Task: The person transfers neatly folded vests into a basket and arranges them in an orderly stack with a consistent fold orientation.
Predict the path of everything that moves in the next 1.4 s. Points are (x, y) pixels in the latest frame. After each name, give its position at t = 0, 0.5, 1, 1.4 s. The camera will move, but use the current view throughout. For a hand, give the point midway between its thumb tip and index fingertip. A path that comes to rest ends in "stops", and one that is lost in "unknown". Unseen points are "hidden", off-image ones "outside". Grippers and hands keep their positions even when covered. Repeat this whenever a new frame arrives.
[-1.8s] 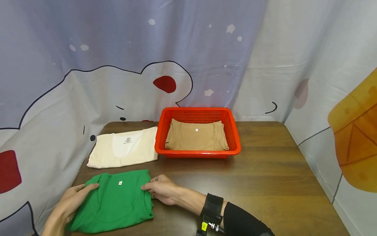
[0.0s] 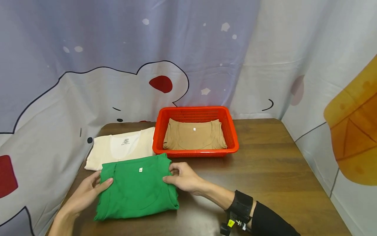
folded green vest: (137, 187) (151, 172) (167, 157) (178, 145)
left hand: (107, 171) (126, 155) (142, 140) (152, 129)
right hand: (165, 178) (179, 164) (193, 149) (204, 139)

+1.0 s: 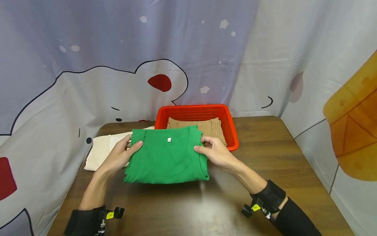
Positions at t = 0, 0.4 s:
folded green vest: (167, 156) (178, 144)
left hand: (142, 139) (151, 128)
right hand: (193, 148) (204, 137)

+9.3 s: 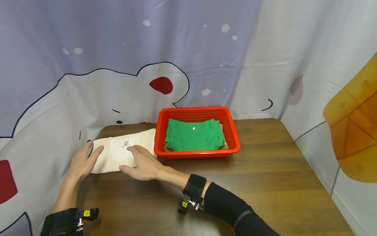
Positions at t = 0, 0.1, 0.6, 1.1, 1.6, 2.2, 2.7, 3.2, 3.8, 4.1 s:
folded cream vest: (123, 151) (123, 151) (123, 151) (122, 151) (119, 158) (118, 160) (115, 162) (112, 157) (122, 144) (129, 139)
left hand: (97, 143) (97, 143) (99, 146) (95, 150) (92, 158) (92, 156) (91, 156) (90, 150) (94, 139) (101, 135)
right hand: (124, 155) (126, 157) (138, 149) (145, 144) (149, 145) (142, 152) (137, 152) (133, 147) (147, 133) (156, 129)

